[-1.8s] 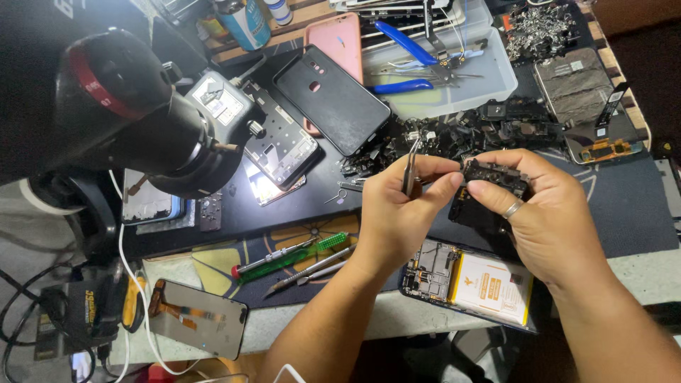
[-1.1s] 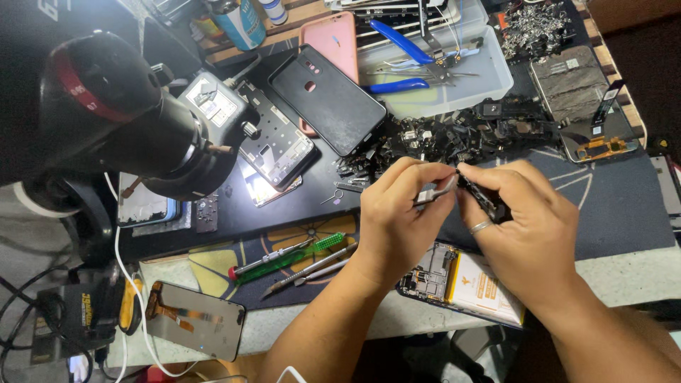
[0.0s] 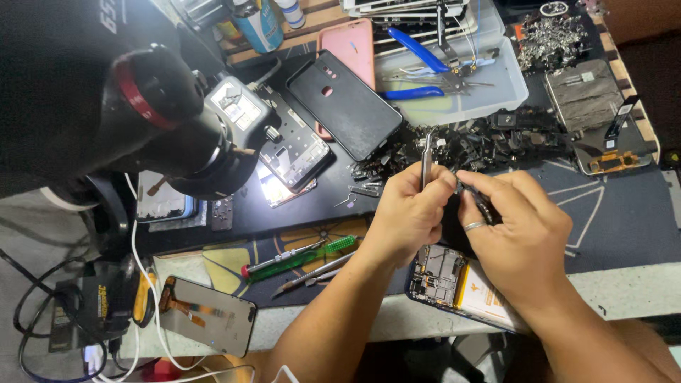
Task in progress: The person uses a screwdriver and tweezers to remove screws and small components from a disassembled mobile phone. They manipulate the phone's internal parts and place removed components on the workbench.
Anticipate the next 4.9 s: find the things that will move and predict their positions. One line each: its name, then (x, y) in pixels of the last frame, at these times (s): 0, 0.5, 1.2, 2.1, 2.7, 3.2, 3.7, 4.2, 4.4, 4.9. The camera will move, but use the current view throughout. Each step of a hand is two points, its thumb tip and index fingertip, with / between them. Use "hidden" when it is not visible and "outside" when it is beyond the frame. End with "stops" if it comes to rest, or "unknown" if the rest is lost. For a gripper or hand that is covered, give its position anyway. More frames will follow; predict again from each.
metal tweezers: (427, 163) (433, 164) (440, 171) (423, 167) (423, 168) (420, 167) (418, 170) (422, 168) (425, 172) (442, 190)
black phone circuit board: (480, 204) (470, 197) (513, 183) (499, 196) (496, 200) (495, 201) (492, 202) (492, 207) (499, 210) (517, 218)
left hand: (449, 177)/(450, 187) (448, 181)/(440, 179) (457, 191)/(454, 197) (461, 178)/(459, 180) (459, 178)/(459, 182) (459, 180)/(456, 182) (455, 181)/(453, 182) (459, 182)/(461, 179) (461, 184)/(464, 182) (479, 197)/(476, 182)
right hand: (463, 195)/(467, 170) (454, 198)/(463, 174) (495, 174)/(504, 164) (476, 188)/(488, 173) (474, 189)/(487, 176) (472, 191)/(484, 178) (469, 194)/(479, 180) (476, 193)/(477, 179) (483, 189)/(480, 188) (508, 187)/(490, 198)

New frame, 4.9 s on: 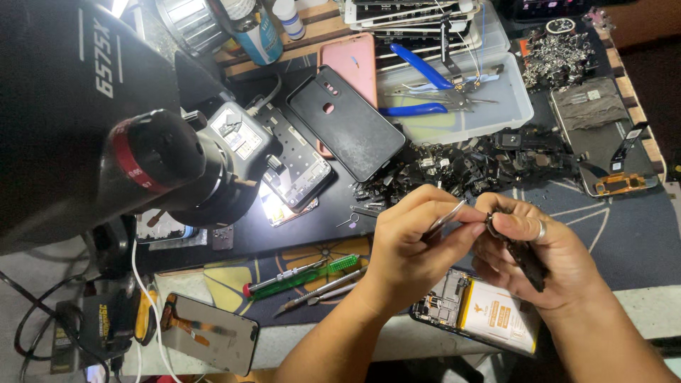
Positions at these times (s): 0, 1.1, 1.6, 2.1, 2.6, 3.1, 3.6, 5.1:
metal tweezers: (442, 221) (445, 198) (429, 196) (409, 184) (391, 182) (374, 176) (363, 282) (379, 258)
black phone circuit board: (517, 250) (498, 230) (502, 232) (499, 200) (491, 203) (464, 185) (425, 294) (443, 264)
opened phone with white battery: (475, 309) (475, 309) (475, 309) (475, 309) (475, 309) (475, 309) (467, 286) (469, 308)
left hand: (479, 229)/(476, 215) (461, 218)/(460, 224) (462, 212)/(473, 202) (438, 195)/(446, 168) (430, 188)/(429, 177) (423, 206)/(411, 198) (394, 299)/(390, 292) (408, 275)/(407, 271)
right hand: (508, 216)/(490, 223) (478, 226)/(492, 180) (494, 202)/(491, 199) (493, 193)/(479, 168) (485, 195)/(483, 176) (499, 217)/(507, 184) (462, 326)/(472, 243) (452, 276)/(448, 251)

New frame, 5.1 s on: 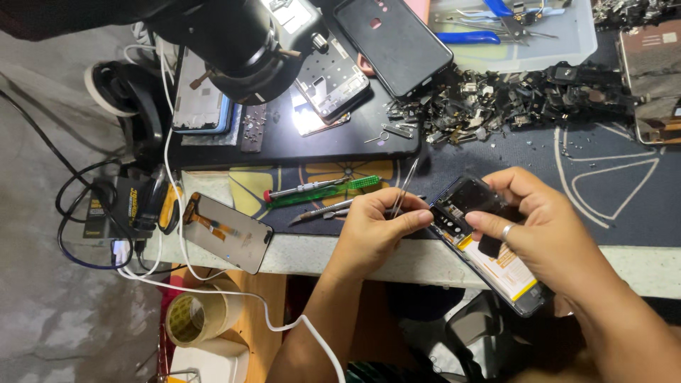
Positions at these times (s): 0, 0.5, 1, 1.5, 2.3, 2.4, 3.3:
metal tweezers: (401, 196) (406, 200) (409, 205) (417, 205) (413, 205) (409, 200) (399, 193)
left hand: (427, 215)/(427, 213) (430, 224)/(430, 218) (432, 231)/(432, 220) (438, 232)/(436, 226) (437, 225)/(435, 224) (435, 213)/(431, 213) (426, 210)/(422, 210)
right hand: (474, 221)/(474, 197) (461, 222)/(461, 180) (462, 225)/(465, 187) (468, 223)/(476, 189) (472, 224)/(490, 180) (474, 219)/(482, 173) (481, 202)/(482, 181)

